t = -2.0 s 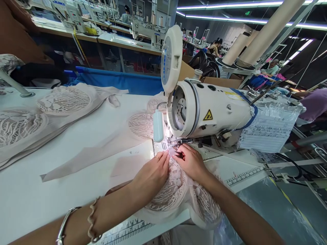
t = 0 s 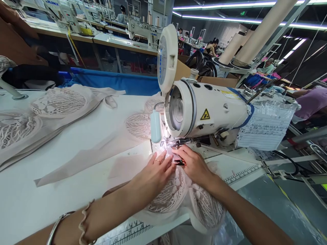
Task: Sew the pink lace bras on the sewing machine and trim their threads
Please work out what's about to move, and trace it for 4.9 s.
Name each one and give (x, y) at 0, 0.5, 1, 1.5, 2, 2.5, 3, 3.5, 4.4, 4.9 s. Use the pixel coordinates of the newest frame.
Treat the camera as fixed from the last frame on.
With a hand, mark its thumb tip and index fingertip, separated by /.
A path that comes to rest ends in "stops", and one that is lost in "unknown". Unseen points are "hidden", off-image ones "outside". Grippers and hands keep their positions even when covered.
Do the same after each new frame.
pink lace bra: (183, 188) (177, 177) (173, 184) (173, 178) (172, 171) (172, 168) (173, 167) (174, 166) (173, 164) (173, 157)
black thread snips: (179, 163) (171, 156) (184, 180) (184, 166) (181, 161) (181, 160) (184, 159) (184, 162) (185, 161) (190, 149)
left hand: (165, 175)/(174, 165) (156, 157)/(169, 162) unknown
right hand: (181, 158)/(172, 153) (177, 153)/(169, 154) (185, 172)/(185, 177) (189, 165)/(174, 152) (184, 158)/(170, 151) (185, 154)/(172, 153) (182, 159)/(182, 154) (189, 158)/(172, 153) (188, 155)/(173, 153) (187, 148)/(186, 142)

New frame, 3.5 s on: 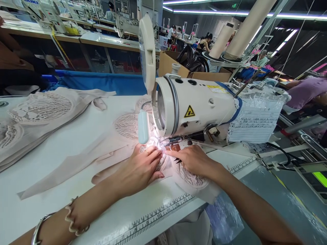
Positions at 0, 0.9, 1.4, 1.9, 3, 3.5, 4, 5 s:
pink lace bra: (169, 165) (167, 163) (167, 156) stops
pink lace bra: (127, 125) (127, 125) (125, 123) (86, 118) hidden outside hidden hidden
black thread snips: (178, 161) (179, 159) (184, 147) hidden (125, 169) outside outside outside
left hand: (164, 171)/(160, 161) (162, 165)/(161, 156) (147, 139)/(150, 137) (38, 80)/(67, 87) unknown
right hand: (183, 156)/(165, 152) (182, 153)/(167, 152) (181, 147)/(180, 140) (145, 211)/(149, 218) (112, 163)/(106, 191) outside outside outside

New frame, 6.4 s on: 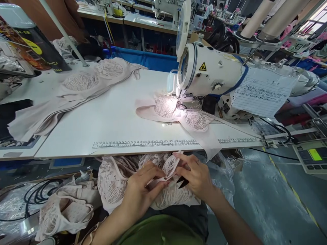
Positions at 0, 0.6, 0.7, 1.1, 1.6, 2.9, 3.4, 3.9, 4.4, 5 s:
pink lace bra: (169, 185) (166, 184) (165, 184) (165, 183) (166, 182) (167, 183) (169, 187) (188, 186) (193, 185) (191, 186)
black thread snips: (183, 181) (211, 173) (210, 173) (206, 165) (206, 163) (208, 163) (222, 169) (213, 174) (220, 167) (223, 169)
left hand: (164, 175)/(164, 180) (145, 170)/(145, 171) (144, 169)/(144, 171) (144, 168)/(144, 170) (143, 167)/(143, 170) (142, 168)/(142, 173) (156, 184)/(157, 173) (185, 170)/(182, 181) (186, 170)/(181, 180) (197, 166)/(194, 170)
right hand: (181, 168)/(174, 173) (196, 169)/(198, 174) (196, 166)/(201, 173) (192, 161)/(192, 161) (191, 160)/(190, 162) (192, 161)/(195, 166) (203, 175)/(209, 180) (194, 179)/(198, 170) (203, 165)/(210, 170) (208, 161)/(205, 165)

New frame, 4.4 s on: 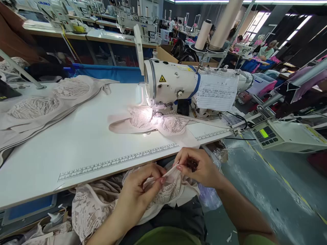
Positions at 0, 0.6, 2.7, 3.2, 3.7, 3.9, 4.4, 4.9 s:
pink lace bra: (170, 189) (167, 191) (165, 162) (157, 175) (151, 184) (163, 183) stops
black thread snips: (192, 164) (193, 165) hidden hidden hidden (181, 163) hidden hidden
left hand: (163, 176)/(159, 188) (173, 169)/(173, 174) (158, 154)/(162, 153) unknown

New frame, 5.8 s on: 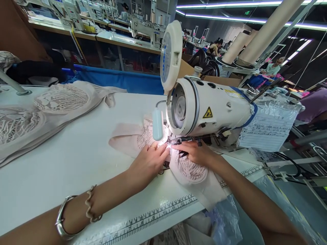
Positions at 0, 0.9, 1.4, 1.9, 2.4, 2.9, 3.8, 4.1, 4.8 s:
pink lace bra: (170, 158) (174, 160) (170, 163) (169, 165) (167, 166) (160, 163) (158, 157) (158, 155) (154, 150)
black thread snips: (183, 154) (182, 149) (181, 157) (179, 158) (184, 158) (183, 161) (183, 161) (184, 163) (187, 165)
left hand: (155, 156)/(167, 151) (171, 167)/(170, 156) (158, 158)/(172, 148) (163, 156)/(173, 151) (167, 160)/(173, 159) (163, 154)/(168, 156) (164, 154)/(169, 154) (164, 156)/(168, 158) (161, 161)/(173, 158)
right hand: (188, 151)/(172, 147) (181, 150)/(178, 149) (184, 152)/(171, 148) (183, 153)/(171, 150) (183, 153)/(174, 153) (181, 152)/(171, 154) (181, 152)/(171, 154) (182, 152)/(174, 157) (179, 155)/(179, 162)

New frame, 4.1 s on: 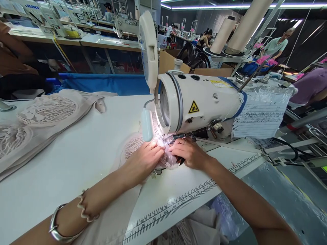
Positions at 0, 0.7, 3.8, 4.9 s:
pink lace bra: (154, 155) (149, 151) (129, 121) (129, 121)
black thread snips: (181, 161) (184, 162) (179, 196) (157, 196)
pink lace bra: hidden hidden (151, 202) (156, 208)
left hand: (160, 156)/(165, 157) (158, 161)/(170, 157) (148, 234)/(154, 215) (160, 228)/outside
right hand: (178, 150)/(171, 155) (175, 153)/(176, 160) (162, 200)/(168, 194) (156, 203)/(162, 212)

